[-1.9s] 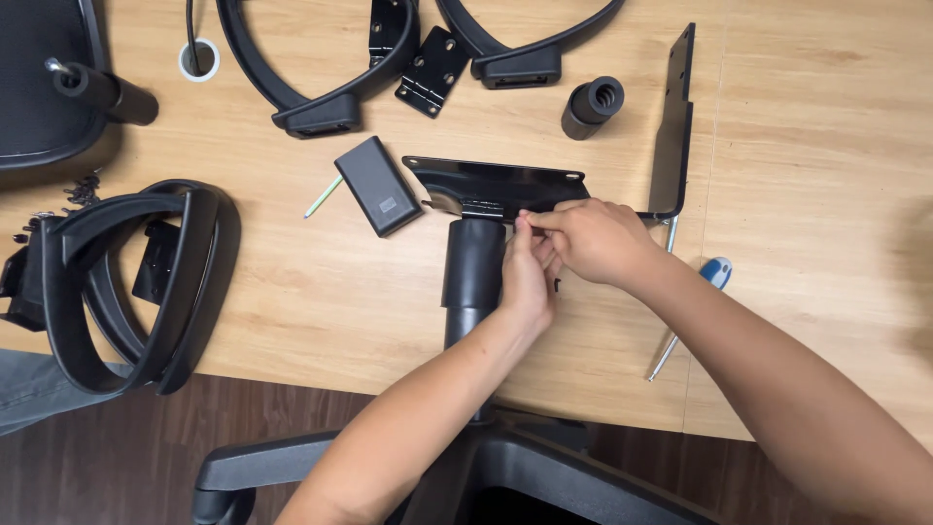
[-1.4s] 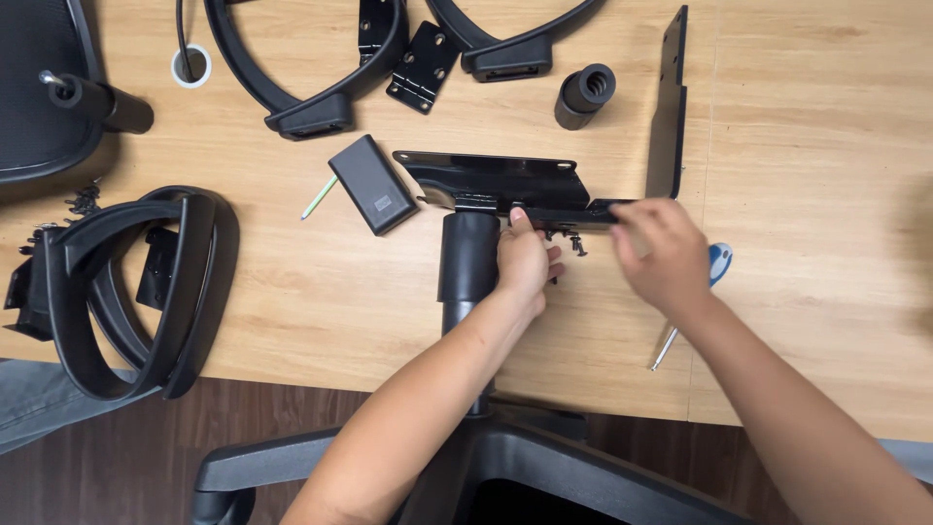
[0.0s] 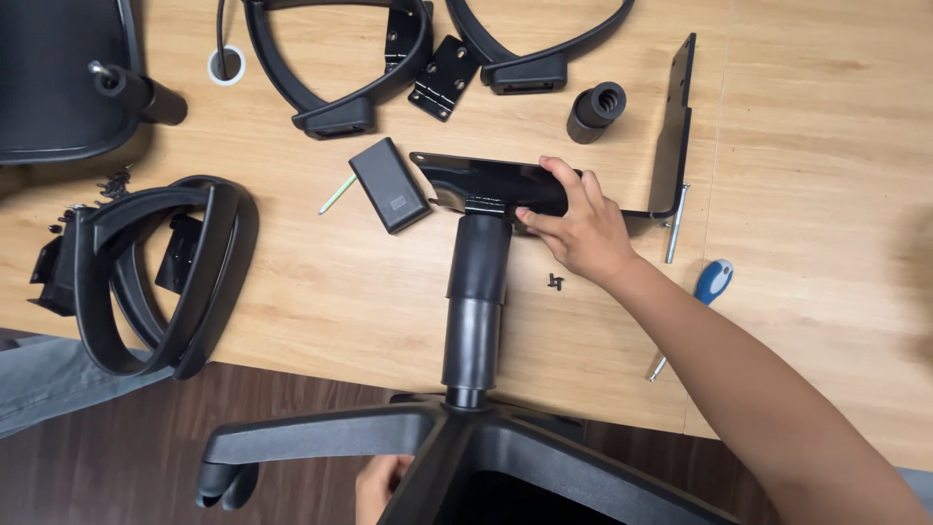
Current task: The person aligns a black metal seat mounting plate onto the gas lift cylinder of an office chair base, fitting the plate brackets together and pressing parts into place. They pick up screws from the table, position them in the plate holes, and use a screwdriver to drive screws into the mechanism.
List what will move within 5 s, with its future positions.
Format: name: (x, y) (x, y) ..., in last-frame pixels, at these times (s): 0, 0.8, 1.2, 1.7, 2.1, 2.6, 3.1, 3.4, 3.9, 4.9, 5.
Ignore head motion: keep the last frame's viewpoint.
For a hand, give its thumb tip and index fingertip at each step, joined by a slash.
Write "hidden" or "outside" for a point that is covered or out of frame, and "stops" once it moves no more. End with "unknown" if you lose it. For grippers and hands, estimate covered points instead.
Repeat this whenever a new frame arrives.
right hand: (535, 228)/(516, 217) (534, 230)/(528, 213) (538, 231)/(540, 212) (561, 223)/(567, 203) (551, 242)/(553, 235) (528, 227)/(518, 226) (529, 225)/(522, 226) (525, 229)/(512, 231) (502, 247)/(479, 244) (473, 353)/(459, 361) (476, 356)/(463, 363)

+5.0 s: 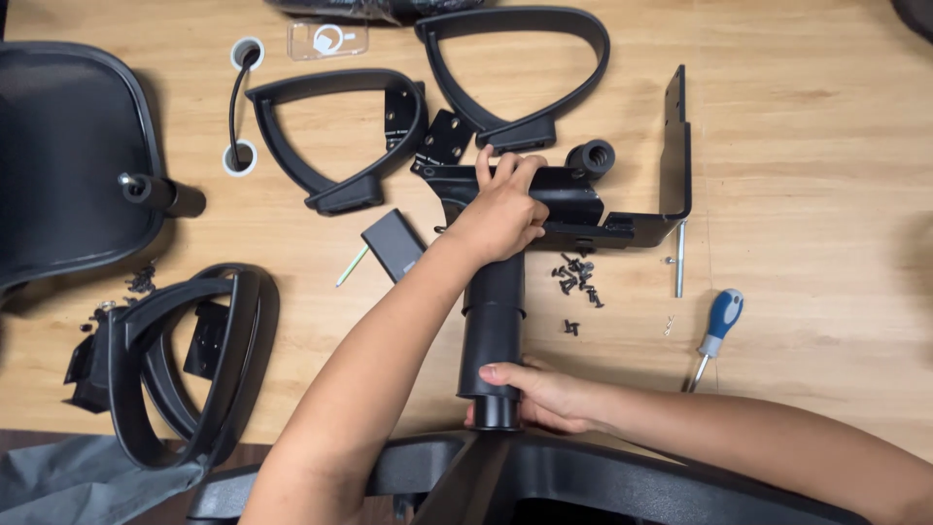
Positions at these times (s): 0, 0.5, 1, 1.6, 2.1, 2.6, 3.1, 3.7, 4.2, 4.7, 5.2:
left hand: (538, 237)/(536, 230) (554, 242)/(555, 235) (548, 235)/(543, 227) (537, 229)/(531, 222) (535, 229)/(528, 223) (535, 236)/(531, 222) (538, 237)/(536, 225) (534, 239)/(556, 200) (545, 225)/(561, 188) (542, 226)/(557, 181) (541, 237)/(549, 165)
right hand: (486, 370)/(476, 383) (498, 377)/(479, 401) (505, 378)/(493, 384) (517, 323)/(510, 338) (583, 208)/(552, 229) (583, 206)/(566, 231) (581, 219)/(565, 248) (592, 207)/(560, 225) (587, 211)/(557, 225) (575, 241)/(560, 233) (574, 257)/(563, 246)

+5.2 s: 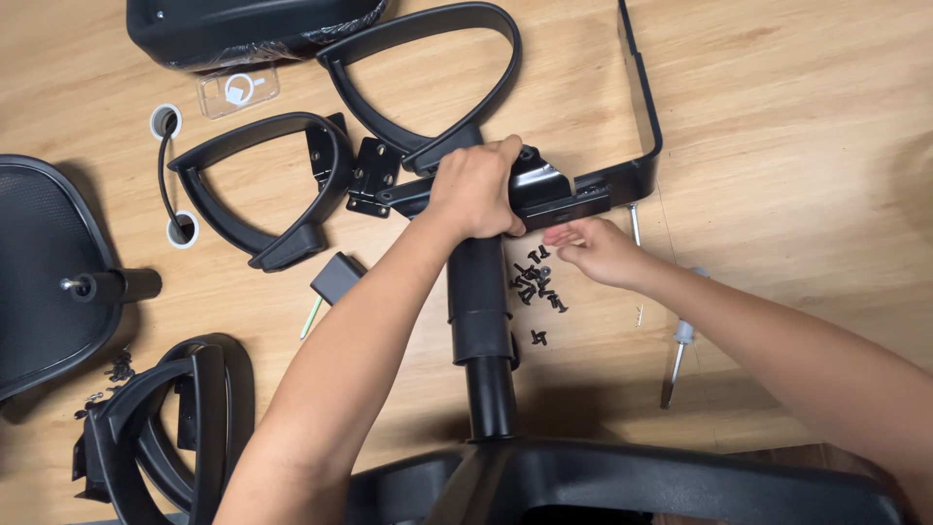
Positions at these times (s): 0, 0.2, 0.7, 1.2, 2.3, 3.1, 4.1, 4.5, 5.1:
office chair base with gas lift, seat plate and bracket: (478, 295) (478, 294) (480, 294) (486, 294) (511, 278) (493, 282) (495, 280) (492, 279) (471, 296)
small silver screw: (639, 318) (639, 318) hidden hidden (570, 229) (564, 239) (534, 238) (534, 229) hidden
left hand: (516, 234)/(508, 163) (519, 233)/(510, 163) (520, 231)/(510, 162) (527, 229)/(519, 162) (547, 213)/(538, 141) (538, 216)/(529, 145) (539, 219)/(528, 147) (536, 215)/(525, 143) (515, 225)/(508, 158)
right hand: (558, 246)/(545, 237) (576, 253)/(571, 248) (647, 306)/(647, 304) (613, 311)/(606, 298) (530, 216)/(522, 217) (519, 234)/(523, 237) (500, 241)/(495, 236) (502, 230)/(497, 227) (498, 233)/(500, 232)

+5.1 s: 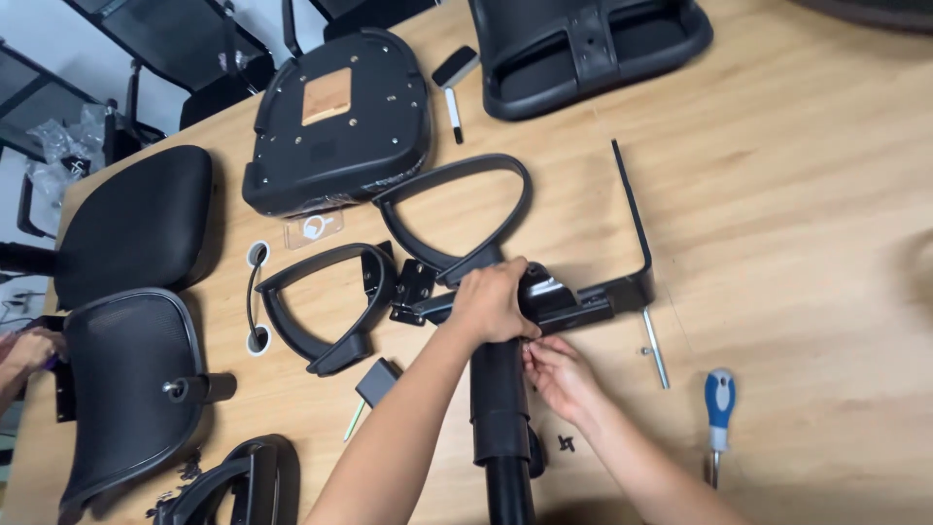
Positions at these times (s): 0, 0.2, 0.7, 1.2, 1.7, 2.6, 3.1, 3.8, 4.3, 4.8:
left hand: (534, 333)/(523, 278) (532, 338)/(521, 281) (533, 335)/(522, 281) (536, 334)/(520, 278) (539, 334)/(523, 278) (540, 269)/(530, 278) stops

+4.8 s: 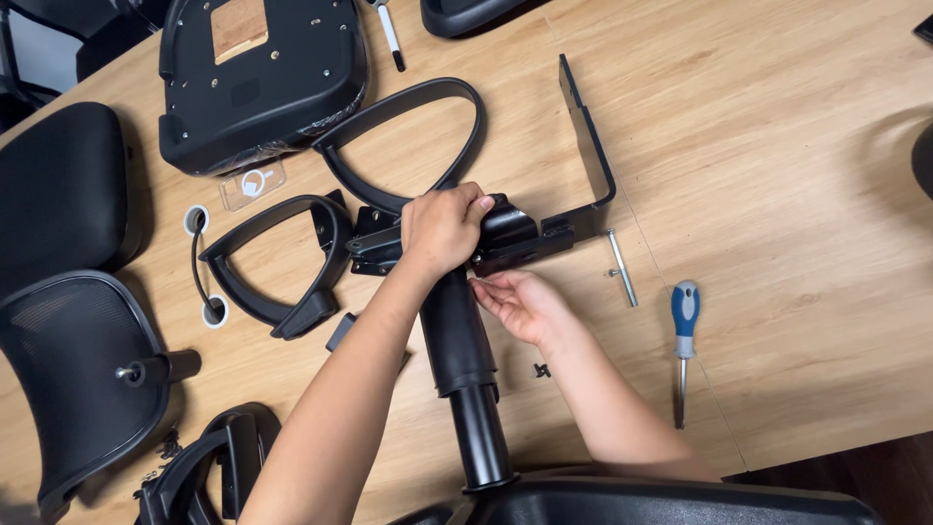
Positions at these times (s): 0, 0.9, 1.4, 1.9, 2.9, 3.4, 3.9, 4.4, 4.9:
office chair base with gas lift, seat plate and bracket: (456, 332) (453, 328) (457, 334) (454, 330) (472, 362) (470, 370) (462, 368) (447, 398) (453, 487)
left hand: (493, 198)/(481, 208) (492, 201)/(478, 211) (492, 201)/(480, 211) (486, 199)/(476, 210) (478, 202)/(465, 206) (481, 216)/(465, 218) (463, 210)/(436, 221) (432, 264)/(400, 276) (459, 400)/(400, 429)
right hand: (497, 275)/(486, 276) (474, 281)/(482, 283) (481, 279)/(488, 288) (537, 230)/(534, 253) (612, 208)/(582, 224) (570, 176)/(557, 181) (547, 150)/(558, 146) (536, 135)/(539, 130) (578, 214)/(621, 141)

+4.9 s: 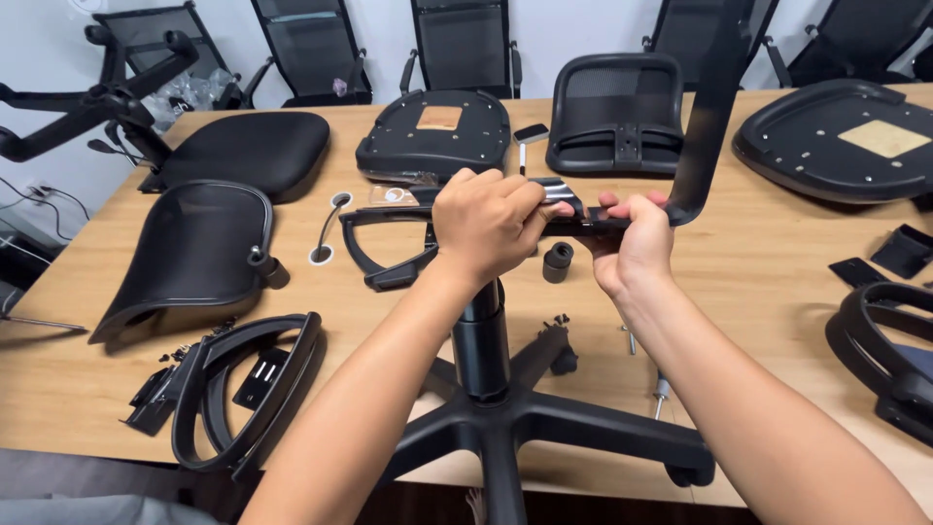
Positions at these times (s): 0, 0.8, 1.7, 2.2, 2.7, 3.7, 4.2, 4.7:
office chair base with gas lift, seat plate and bracket: (481, 332) (493, 373) (491, 354) (494, 347) (472, 347) (477, 301) (469, 270) (469, 260)
left hand: (566, 200)/(528, 211) (562, 308)/(528, 298) (485, 324)/(480, 303) (492, 326)/(485, 313) (561, 359)/(530, 343) (555, 324)/(527, 304) (562, 281)/(529, 266) (559, 270)/(529, 256)
right hand: (619, 208)/(647, 191) (635, 298)/(684, 242) (592, 337)/(642, 275) (597, 320)/(650, 248) (614, 327)/(641, 256) (611, 299)/(641, 242) (614, 254)/(636, 208) (613, 249)/(635, 205)

